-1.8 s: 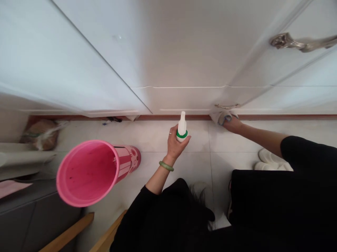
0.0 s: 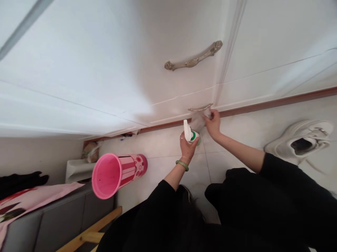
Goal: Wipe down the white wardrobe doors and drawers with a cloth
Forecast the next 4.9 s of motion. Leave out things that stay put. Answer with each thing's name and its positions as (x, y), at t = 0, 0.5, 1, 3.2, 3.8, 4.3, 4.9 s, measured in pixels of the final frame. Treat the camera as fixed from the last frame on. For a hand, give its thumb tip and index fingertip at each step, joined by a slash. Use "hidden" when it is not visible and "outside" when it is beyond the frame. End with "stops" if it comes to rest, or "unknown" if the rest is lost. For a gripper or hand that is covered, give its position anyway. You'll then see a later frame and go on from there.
white and green spray bottle: (191, 134) (195, 136) (208, 141) (224, 136) (233, 133) (231, 131) (228, 133)
grey cleaning cloth: (201, 118) (211, 115) (214, 113) (209, 114) (215, 112) (225, 107) (242, 90)
left hand: (198, 136)/(189, 131) (203, 138)/(194, 133) (216, 150)/(206, 134) (202, 114)/(204, 110) (211, 111)/(212, 109) (216, 115)/(216, 119) (230, 101)/(224, 107)
right hand: (203, 114)/(206, 112) (217, 105)/(220, 107) (226, 106)/(225, 106) (216, 134)/(219, 127) (225, 132)/(228, 125) (223, 130)/(226, 122) (222, 132)/(224, 123)

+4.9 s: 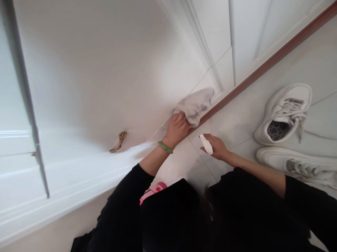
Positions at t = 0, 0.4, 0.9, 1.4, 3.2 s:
white and green spray bottle: (206, 145) (226, 139) (234, 134) (213, 135) (234, 133)
grey cleaning cloth: (195, 106) (207, 110) (223, 87) (185, 131) (203, 117)
left hand: (189, 122)/(190, 126) (201, 122)/(204, 119) (213, 102)/(217, 96) (185, 140)/(186, 139) (199, 126)/(203, 125)
right hand: (200, 147)/(200, 137) (216, 140)/(219, 129) (223, 133)/(227, 123) (205, 135)/(207, 131) (223, 133)/(224, 124)

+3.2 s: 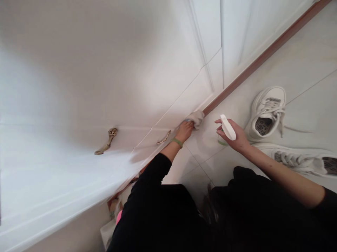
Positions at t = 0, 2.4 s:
grey cleaning cloth: (196, 119) (226, 79)
left hand: (192, 127)/(196, 127) (221, 93)/(223, 90)

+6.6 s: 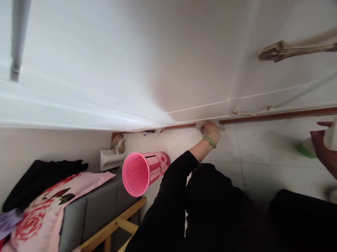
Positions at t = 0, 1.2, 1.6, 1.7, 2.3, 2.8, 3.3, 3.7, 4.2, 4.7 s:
white and green spray bottle: hidden (306, 136) (325, 136) (327, 137) outside outside (336, 136) (311, 133) (306, 131) outside
grey cleaning cloth: hidden hidden (294, 120) (301, 121) (236, 120) (277, 121) (240, 123) (250, 120) (270, 122) (272, 115)

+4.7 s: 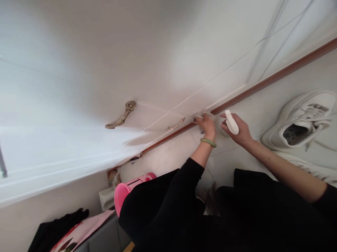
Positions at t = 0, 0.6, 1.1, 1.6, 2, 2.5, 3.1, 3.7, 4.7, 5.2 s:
white and green spray bottle: (231, 124) (249, 125) (246, 125) (242, 124) (244, 130) (251, 128) (249, 127) (246, 127) (247, 130) (248, 130)
grey cleaning cloth: (202, 119) (220, 130) (183, 170) (192, 157) (212, 127) (237, 80) (220, 109) (199, 124) (209, 119) (282, 25)
left hand: (207, 112)/(205, 110) (218, 130)/(220, 129) (190, 164)/(187, 161) (202, 163)/(196, 160) (204, 121)/(201, 118) (229, 96)/(248, 79) (213, 116)/(222, 109) (193, 128)/(198, 128) (205, 121)/(212, 118) (264, 36)/outside
right hand: (221, 125)/(221, 117) (238, 124)/(239, 116) (235, 123)/(236, 115) (232, 125)/(234, 116) (235, 130)/(236, 122) (241, 126)/(243, 118) (239, 126)/(240, 118) (237, 126)/(238, 119) stops

